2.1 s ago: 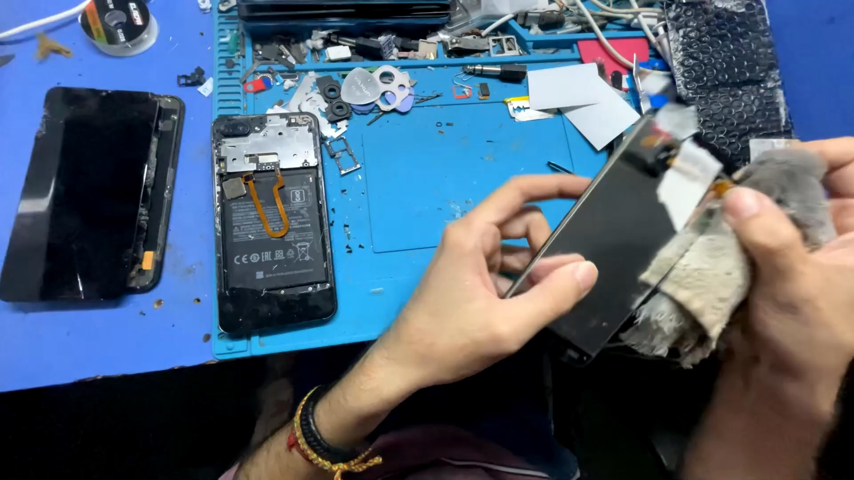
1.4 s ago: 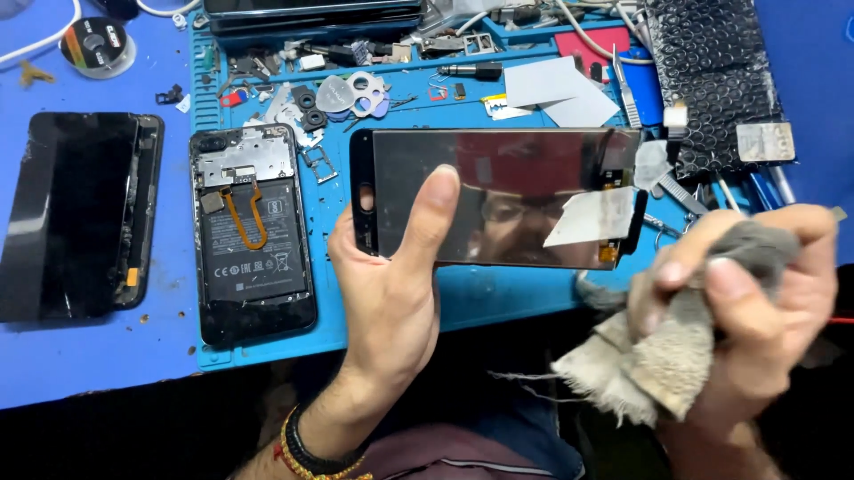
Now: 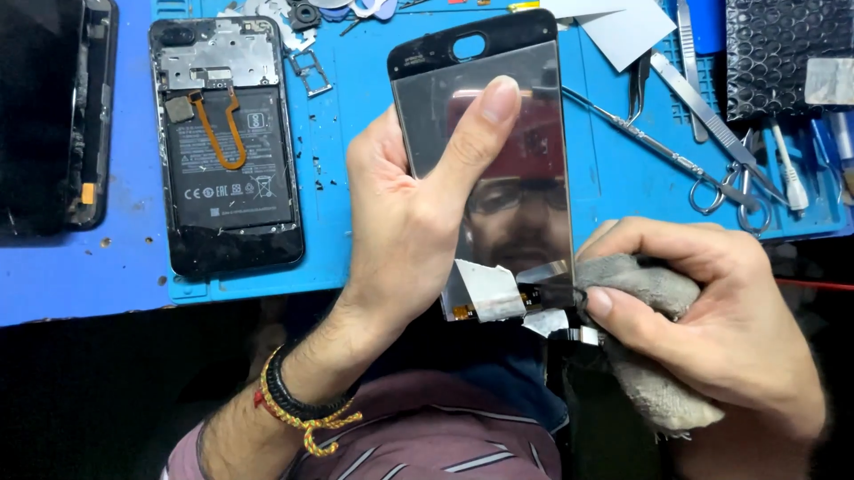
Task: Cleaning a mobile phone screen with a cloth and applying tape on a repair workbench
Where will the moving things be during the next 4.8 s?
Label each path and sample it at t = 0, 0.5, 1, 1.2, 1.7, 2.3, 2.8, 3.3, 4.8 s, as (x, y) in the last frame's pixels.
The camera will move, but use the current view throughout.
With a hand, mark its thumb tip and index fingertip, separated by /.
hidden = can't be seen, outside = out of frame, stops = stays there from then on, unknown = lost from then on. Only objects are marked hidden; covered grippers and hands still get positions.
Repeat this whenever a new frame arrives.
phone display panel with taped flex cable: (490, 171) (499, 183) (497, 176) (491, 175) (475, 153) (488, 166) (518, 195) (502, 197) (523, 200)
gray cleaning cloth: (643, 327) (631, 298) (634, 303) (637, 309) (655, 354) (660, 321) (642, 289) (627, 276) (648, 297)
left hand: (502, 102)/(520, 111) (526, 105)/(544, 135) (517, 102)/(526, 139) (501, 105)/(516, 105) (466, 77)/(478, 104) (494, 94)/(522, 95) (543, 130)/(544, 160) (530, 121)/(533, 161) (555, 131)/(576, 140)
right hand: (585, 294)/(586, 292) (586, 248)/(595, 258) (587, 253)/(600, 265) (586, 268)/(595, 271) (595, 343)/(600, 336) (603, 284)/(635, 303) (602, 237)/(611, 246) (584, 219)/(608, 247) (596, 245)/(629, 270)

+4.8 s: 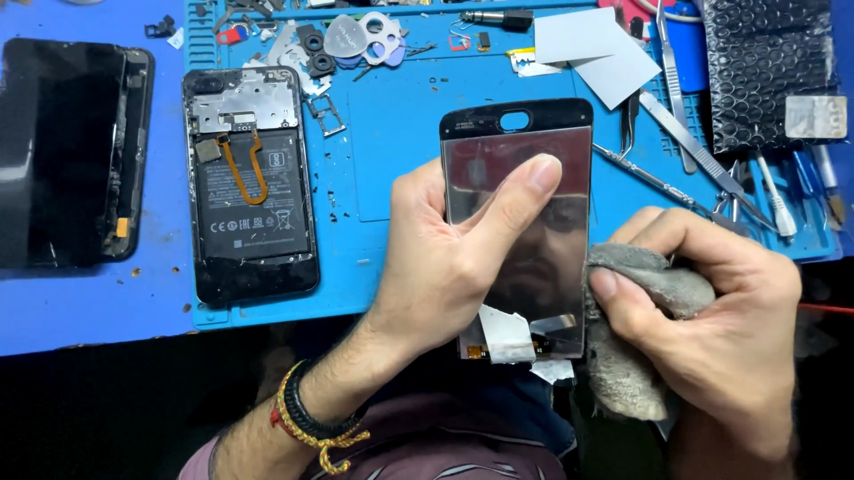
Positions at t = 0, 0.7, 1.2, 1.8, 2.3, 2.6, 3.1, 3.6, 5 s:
phone display panel with taped flex cable: (518, 229) (536, 266) (529, 270) (499, 236) (519, 263) (532, 252) (540, 277) (534, 263) (528, 253)
gray cleaning cloth: (638, 317) (658, 227) (653, 222) (624, 293) (642, 259) (699, 197) (655, 211) (710, 270) (665, 260)
left hand: (545, 170)/(565, 176) (583, 207)/(585, 228) (580, 216)/(590, 222) (528, 164)/(542, 187) (552, 192)/(563, 213) (535, 172)/(553, 208) (558, 201)/(558, 234) (553, 184)/(567, 210) (533, 176)/(558, 195)
right hand: (588, 269)/(619, 292) (638, 167)/(673, 196) (633, 164)/(662, 198) (576, 244)/(622, 283) (600, 207)/(629, 224) (704, 137)/(708, 139) (617, 180)/(617, 176) (683, 224)/(690, 216) (642, 217)/(654, 178)

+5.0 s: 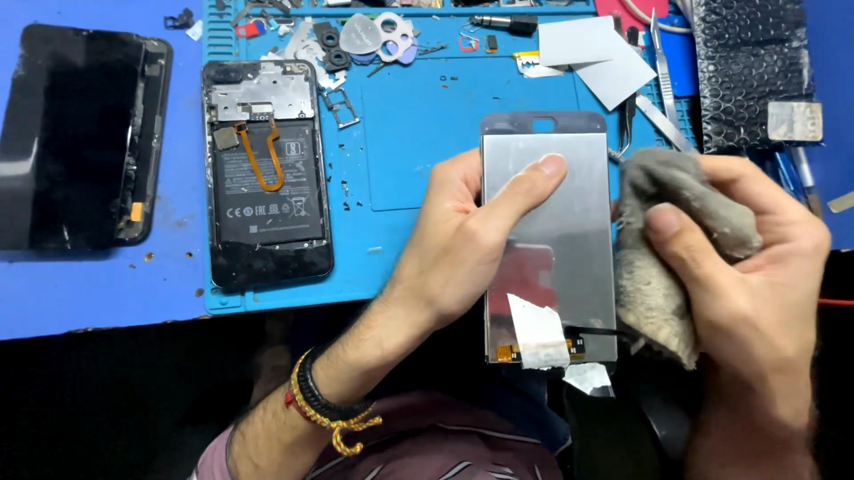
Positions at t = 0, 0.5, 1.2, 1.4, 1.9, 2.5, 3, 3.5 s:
phone display panel with taped flex cable: (548, 237) (519, 239) (459, 245) (457, 243) (451, 242) stops
gray cleaning cloth: (674, 247) (624, 248) (584, 250) (564, 259) (561, 248) (592, 253) (602, 245) (597, 236)
left hand: (556, 162)/(577, 182) (465, 290)/(478, 270) (469, 291)/(486, 267) (465, 285)/(486, 263) (453, 290)/(482, 262) (448, 287)/(480, 261) (449, 292)/(480, 263) (443, 284)/(479, 263)
right hand: (653, 206)/(662, 171) (565, 226)/(594, 204) (584, 271)/(528, 223) (580, 292)/(520, 248) (558, 272)/(505, 231) (609, 267)/(530, 242) (598, 272)/(535, 238) (610, 252)/(540, 219)

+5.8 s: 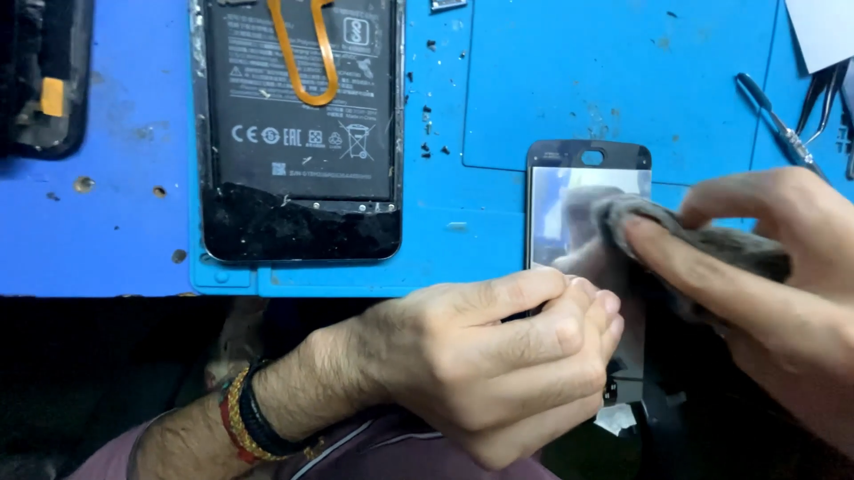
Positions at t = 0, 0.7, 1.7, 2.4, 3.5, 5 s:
gray cleaning cloth: (701, 253) (701, 222) (680, 200) (618, 204) (676, 190) (639, 209)
left hand: (617, 350)/(612, 332) (614, 346)/(606, 331) (608, 357)/(596, 339) (593, 380)/(570, 368) (608, 342)/(587, 344) (597, 390)/(564, 376)
right hand: (675, 266)/(634, 218) (722, 219)/(638, 178) (714, 209)/(604, 183) (716, 212)/(624, 192) (748, 222)/(596, 192) (645, 247)/(581, 183)

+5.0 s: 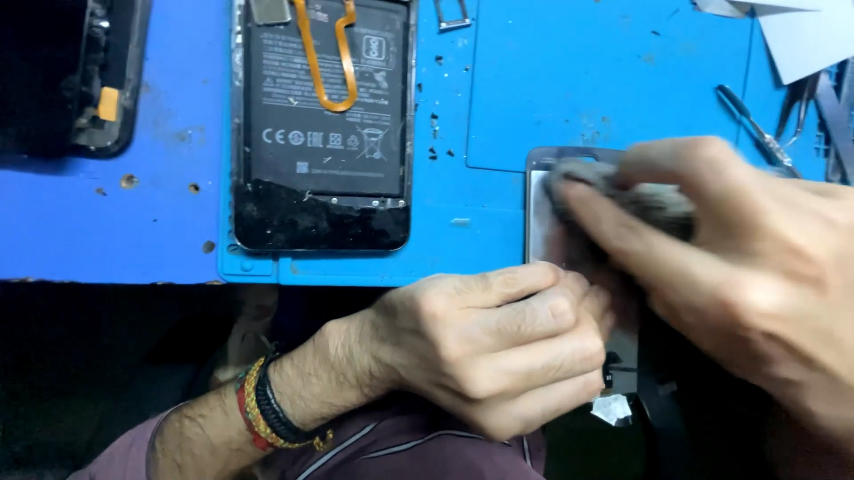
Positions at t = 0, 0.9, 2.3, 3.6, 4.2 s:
phone display panel with taped flex cable: (583, 271) (580, 278) (585, 281) (590, 278) (597, 287)
gray cleaning cloth: (634, 207) (614, 219) (631, 241) (671, 257) (669, 237)
left hand: (599, 361)/(567, 357) (603, 367)/(578, 357) (606, 369)/(571, 364) (617, 371)/(603, 337) (625, 357)/(615, 345)
right hand: (640, 243)/(580, 182) (596, 244)/(546, 188) (660, 256)/(564, 241) (695, 293)/(615, 253) (669, 246)/(601, 213)

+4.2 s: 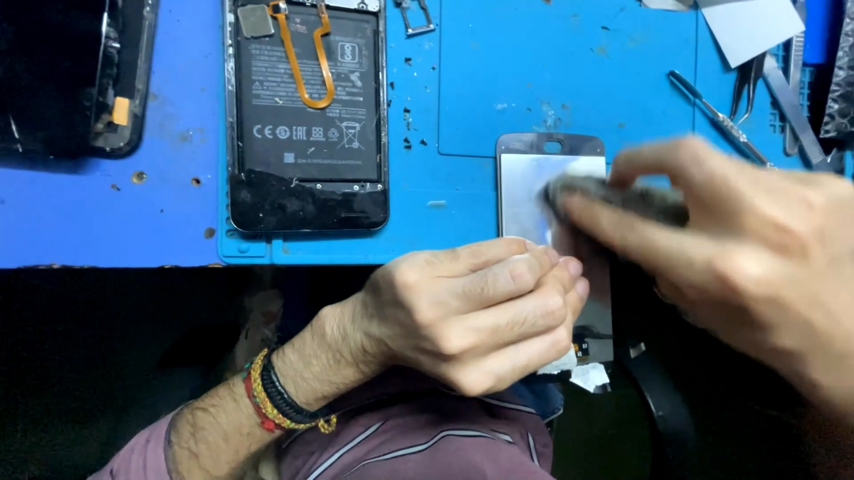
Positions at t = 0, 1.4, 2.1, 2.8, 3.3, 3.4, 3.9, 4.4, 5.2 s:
phone display panel with taped flex cable: (555, 248) (548, 260) (521, 256) (531, 261) (530, 261) (534, 261) (542, 261) (549, 263) (563, 254)
gray cleaning cloth: (627, 205) (567, 182) (588, 264) (581, 211) (581, 264) (577, 217) (571, 212) (575, 168) (576, 161)
left hand: (579, 304)/(576, 300) (513, 328)/(496, 338) (475, 344)/(460, 351) (495, 314)/(463, 351) (485, 346)/(465, 354) (500, 301)/(472, 345) (507, 322)/(484, 345) (511, 302)/(493, 345) (530, 299)/(572, 262)
right hand: (629, 214)/(565, 188) (542, 210)/(501, 180) (620, 276)/(528, 264) (603, 222)/(517, 200) (626, 297)/(521, 263) (585, 246)/(515, 208) (559, 253)/(508, 206) (562, 194)/(516, 151) (592, 193)/(519, 157)

